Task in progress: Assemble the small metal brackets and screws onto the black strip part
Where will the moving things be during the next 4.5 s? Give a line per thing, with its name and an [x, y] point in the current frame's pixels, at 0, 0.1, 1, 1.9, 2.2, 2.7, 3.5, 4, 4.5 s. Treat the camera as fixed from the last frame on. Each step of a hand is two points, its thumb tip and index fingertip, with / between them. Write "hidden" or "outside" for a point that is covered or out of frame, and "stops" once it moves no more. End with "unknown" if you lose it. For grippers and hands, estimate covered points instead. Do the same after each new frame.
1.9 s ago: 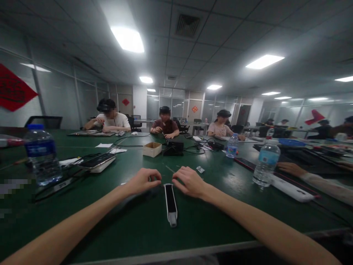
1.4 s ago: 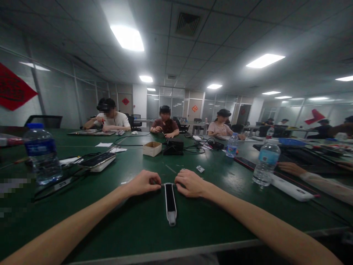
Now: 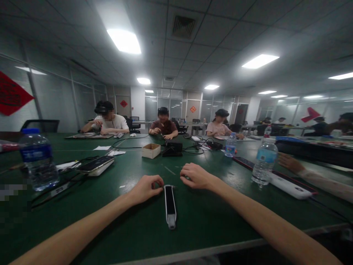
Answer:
right hand: [182, 179]/[182, 179] [186, 175]/[186, 176] [199, 180]/[199, 180] [197, 182]/[196, 182] [197, 182]/[194, 181] [185, 181]/[182, 182] [177, 190]/[175, 188] [175, 192]/[173, 185] [174, 191]/[174, 188]

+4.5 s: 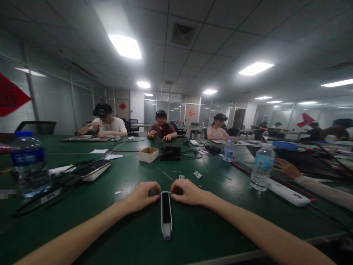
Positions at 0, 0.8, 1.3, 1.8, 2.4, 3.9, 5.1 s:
right hand: [171, 196]/[172, 193] [171, 196]/[171, 192] [172, 196]/[171, 193] [171, 195]/[171, 193] [172, 195]/[171, 193] [173, 195]/[173, 192] [193, 172]/[191, 170]

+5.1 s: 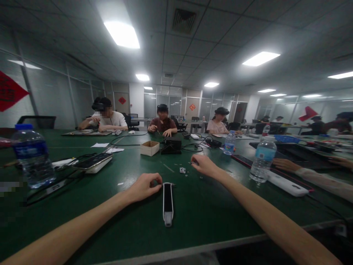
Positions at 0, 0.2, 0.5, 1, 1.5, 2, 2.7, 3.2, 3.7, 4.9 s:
small metal bracket: [194, 163] [186, 170] [180, 181] [176, 184] [176, 181] [178, 182] [178, 186] stops
small metal bracket: [183, 170] [183, 170] [183, 170] [183, 170] [183, 170] [183, 170] [181, 169] [182, 161] [173, 165] [157, 183]
left hand: [162, 186]/[162, 185] [161, 186]/[162, 186] [161, 186]/[162, 186] [161, 187]/[162, 186] [162, 187]/[162, 186] [162, 188]/[162, 187] [161, 189]/[163, 185] [161, 189]/[163, 185] [162, 177]/[162, 175] [163, 184]/[155, 192]
right hand: [194, 165]/[192, 163] [186, 173]/[183, 171] [178, 186]/[176, 183] [175, 189]/[173, 184] [175, 189]/[173, 185] [174, 188]/[173, 184] [184, 171]/[182, 171] [186, 164]/[183, 165] [177, 172]/[172, 170] [179, 189]/[181, 189]

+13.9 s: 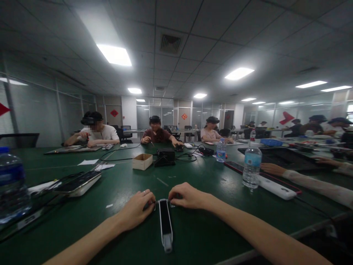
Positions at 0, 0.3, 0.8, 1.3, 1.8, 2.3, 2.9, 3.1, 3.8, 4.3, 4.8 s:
left hand: [153, 204]/[155, 206] [152, 204]/[155, 205] [154, 203]/[155, 203] [156, 200]/[159, 197] [159, 200]/[161, 202] [155, 205]/[160, 203] [152, 204]/[154, 203] [153, 204]/[155, 204] [155, 204]/[156, 204] [155, 203]/[157, 200] [153, 205]/[157, 200]
right hand: [172, 203]/[169, 201] [174, 198]/[171, 195] [185, 185]/[183, 186] [174, 189]/[172, 189] [164, 202]/[164, 199] [165, 205]/[162, 202] [174, 201]/[173, 200] [174, 201]/[173, 200] [172, 202]/[172, 201] [173, 203]/[172, 202] [178, 191]/[177, 189]

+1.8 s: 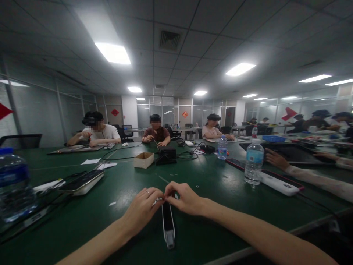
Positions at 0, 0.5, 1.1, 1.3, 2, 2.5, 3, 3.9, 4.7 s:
left hand: [161, 199]/[163, 200] [157, 203]/[162, 202] [154, 203]/[156, 202] [155, 203]/[157, 202] [157, 203]/[158, 203] [157, 202]/[159, 199] [156, 204]/[160, 199] stops
right hand: [166, 200]/[165, 198] [167, 203]/[164, 201] [176, 200]/[175, 199] [176, 200]/[175, 199] [174, 201]/[174, 200] [175, 201]/[174, 200] [180, 189]/[179, 188] [185, 188]/[184, 189] [176, 202]/[174, 198]

